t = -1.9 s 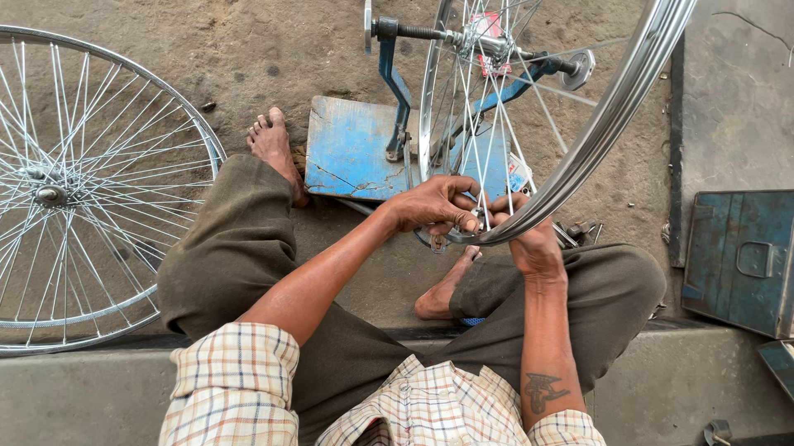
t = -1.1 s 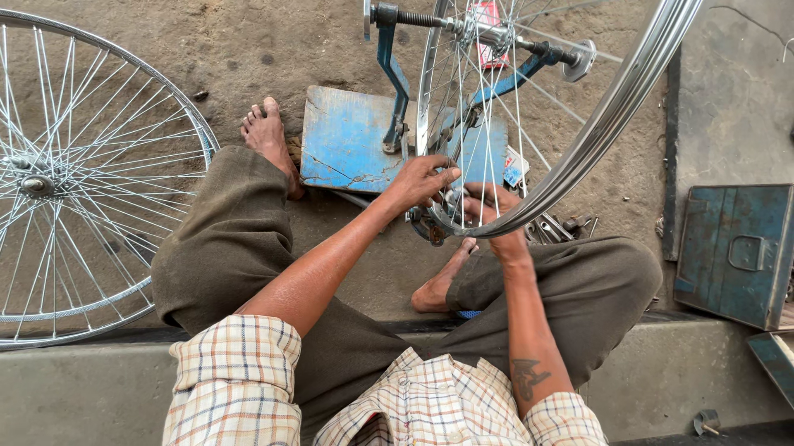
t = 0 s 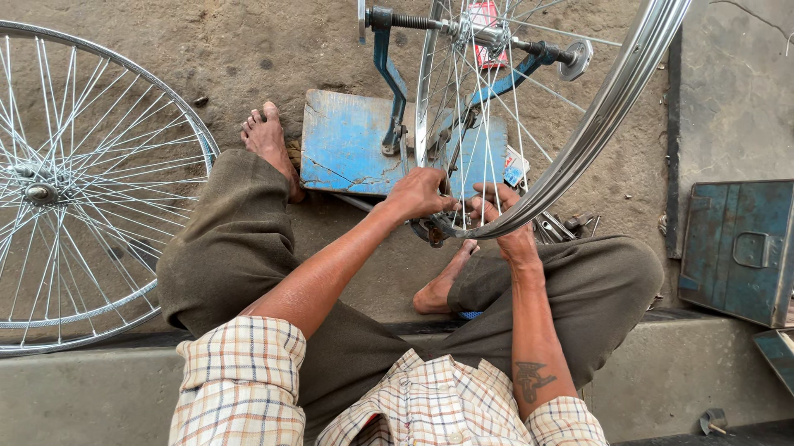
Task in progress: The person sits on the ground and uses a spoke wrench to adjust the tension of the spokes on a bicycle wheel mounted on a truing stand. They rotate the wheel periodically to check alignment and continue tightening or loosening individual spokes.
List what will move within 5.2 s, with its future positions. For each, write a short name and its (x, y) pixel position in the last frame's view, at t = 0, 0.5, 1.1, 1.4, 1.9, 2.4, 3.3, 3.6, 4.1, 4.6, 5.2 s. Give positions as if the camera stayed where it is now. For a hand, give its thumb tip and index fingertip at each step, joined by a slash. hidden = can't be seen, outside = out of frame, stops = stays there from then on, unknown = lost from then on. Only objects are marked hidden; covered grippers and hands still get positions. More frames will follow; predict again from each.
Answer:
small round metal spoke wrench: (455, 207) (458, 213) (487, 209) (487, 209) (472, 217) (458, 207) (457, 205) (457, 206) (454, 207) (455, 210) (464, 205)
left hand: (455, 209)/(440, 198) (470, 206)/(463, 195) (479, 212)/(502, 190) (478, 215)/(498, 202) (469, 195)/(472, 196) (466, 174)/(462, 167) (465, 178)/(463, 168) (467, 180)/(465, 171) (452, 212)/(468, 188) (460, 188)/(460, 181) (464, 185)/(455, 166)
right hand: (475, 202)/(476, 187) (478, 213)/(474, 196) (537, 208)/(535, 195) (530, 212)/(524, 199) (487, 214)/(482, 202) (464, 215)/(462, 198) (455, 212)/(461, 208) (457, 210)/(465, 203) (453, 217)/(454, 205) (462, 214)/(464, 201) (477, 206)/(479, 194)

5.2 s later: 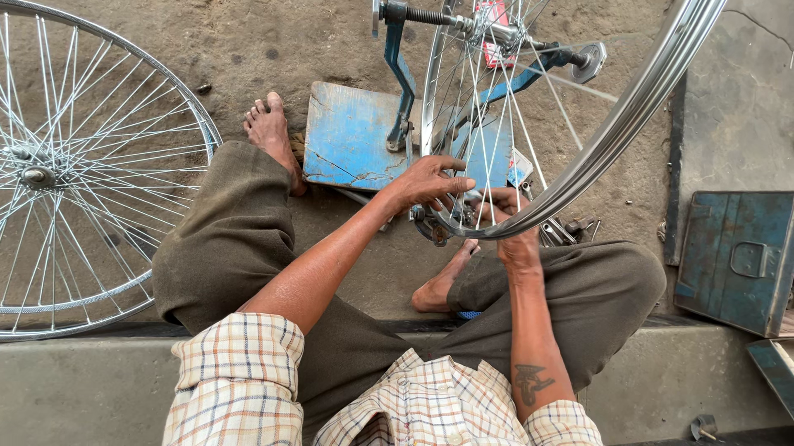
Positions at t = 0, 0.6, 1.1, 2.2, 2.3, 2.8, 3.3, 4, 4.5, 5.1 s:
small round metal spoke wrench: (468, 204) (454, 208) (459, 212) (475, 220) (472, 219) (461, 214) (479, 209) (449, 196) (448, 203) (464, 214)
left hand: (469, 185)/(459, 165) (462, 188)/(460, 192) (467, 210)/(454, 194) (480, 213)/(489, 201) (474, 215)/(481, 197) (465, 192)/(466, 180) (454, 174)/(454, 170) (462, 171)/(460, 169) (461, 190)/(456, 188) (459, 210)/(452, 200)
right hand: (482, 206)/(483, 195) (461, 207)/(463, 199) (461, 215)/(465, 197) (498, 213)/(497, 199) (490, 214)/(489, 196) (468, 212)/(466, 188) (478, 203)/(474, 193) (459, 200)/(459, 192) (459, 201)/(459, 197) (478, 201)/(476, 192)

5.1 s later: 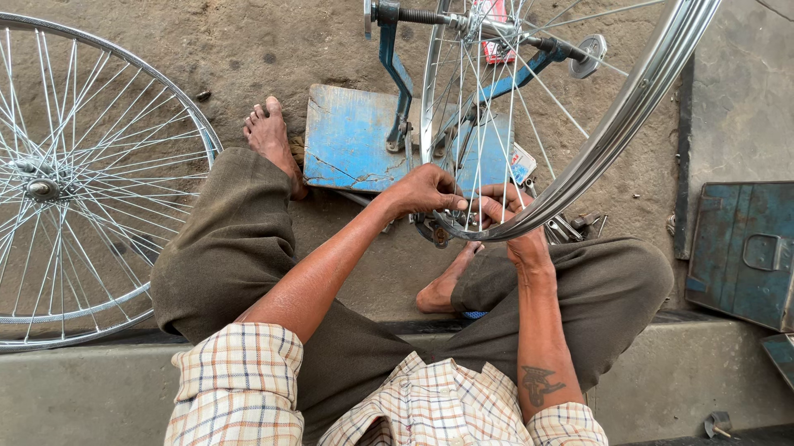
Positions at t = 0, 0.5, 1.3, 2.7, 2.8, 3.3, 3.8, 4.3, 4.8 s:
small round metal spoke wrench: (469, 214) (462, 207) (458, 202) (463, 212) (461, 207) (464, 203) (453, 201) (462, 211) (471, 218)
left hand: (463, 211)/(456, 200) (469, 189)/(456, 189) (470, 163)/(466, 179) (477, 201)/(465, 190) (475, 188)/(464, 188) (460, 170)/(460, 169) (458, 190)/(455, 188) (465, 204)/(447, 194) (478, 208)/(479, 202)
right hand: (482, 201)/(480, 192) (466, 212)/(465, 190) (467, 208)/(469, 193) (473, 215)/(471, 195) (472, 215)/(472, 201) (481, 204)/(486, 191) (462, 210)/(463, 200) (474, 205)/(472, 197) (508, 197)/(504, 189)

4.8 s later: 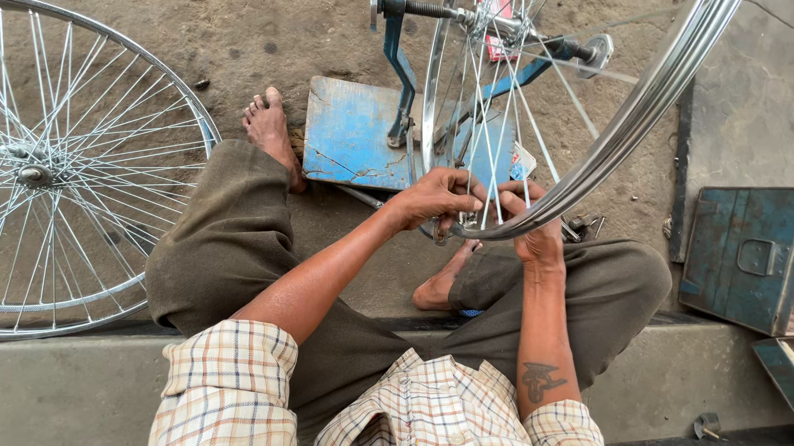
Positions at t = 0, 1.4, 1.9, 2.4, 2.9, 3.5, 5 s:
small round metal spoke wrench: (470, 216) (466, 211) (459, 204) (459, 205) (462, 213) (454, 196) (494, 212)
left hand: (478, 206)/(479, 200) (476, 173)/(472, 171) (474, 176)/(470, 173) (460, 207)/(469, 190) (473, 177)/(464, 182) (467, 160)/(465, 161) (485, 206)/(502, 187)
right hand: (507, 196)/(504, 187) (476, 211)/(478, 197) (460, 210)/(471, 203) (457, 218)/(460, 201) (469, 218)/(473, 206) (463, 199)/(468, 189) (498, 224)/(486, 177)

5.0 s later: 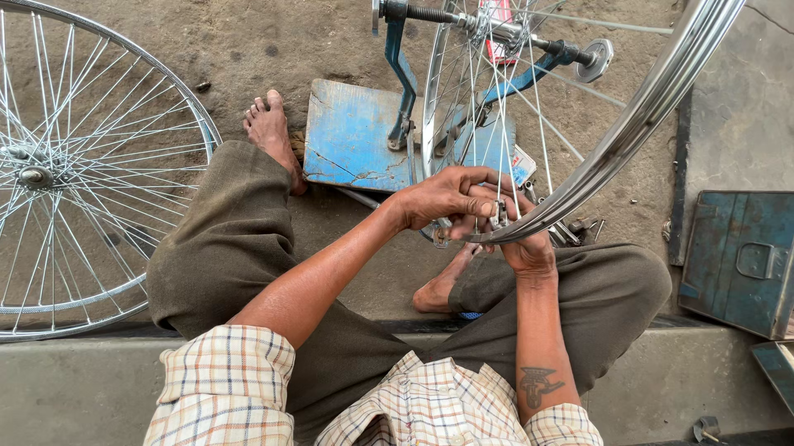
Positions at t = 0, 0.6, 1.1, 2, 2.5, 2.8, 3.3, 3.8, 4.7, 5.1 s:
silver spoked bicycle wheel: (500, 28) (506, 30) (504, 28) (508, 27) (505, 24) (506, 22) (506, 21) (507, 21) (511, 47) (505, 50)
small round metal spoke wrench: (499, 214) (469, 212) (460, 210) (463, 192) (455, 199) (454, 203) (455, 202) (452, 202) (450, 213) (447, 213)
left hand: (490, 209)/(508, 190) (470, 219)/(471, 193) (467, 175)/(463, 169) (466, 170)/(461, 181) (460, 180)/(461, 172) (458, 186)/(458, 176) (459, 188)/(462, 173) (457, 196)/(454, 195) (455, 215)/(451, 202) (457, 215)/(429, 204)
right hand: (503, 227)/(492, 180) (479, 217)/(472, 185) (474, 217)/(466, 193) (470, 194)/(473, 182) (465, 200)/(465, 191) (466, 206)/(467, 198) (464, 205)/(467, 191) (462, 208)/(464, 196) (470, 215)/(467, 208) (465, 224)/(462, 210)

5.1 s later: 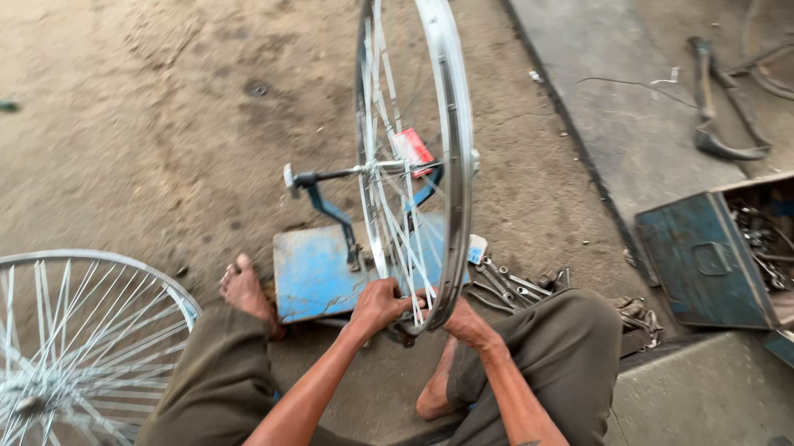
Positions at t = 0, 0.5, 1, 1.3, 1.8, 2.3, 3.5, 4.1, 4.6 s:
left hand: (418, 304)/(392, 303) (412, 303)/(396, 294) (409, 305)/(412, 293) (409, 315)/(416, 291) (404, 310)/(408, 296) (401, 290)/(400, 292) (411, 298)/(400, 296) (416, 294)/(403, 283) (419, 292)/(408, 276)

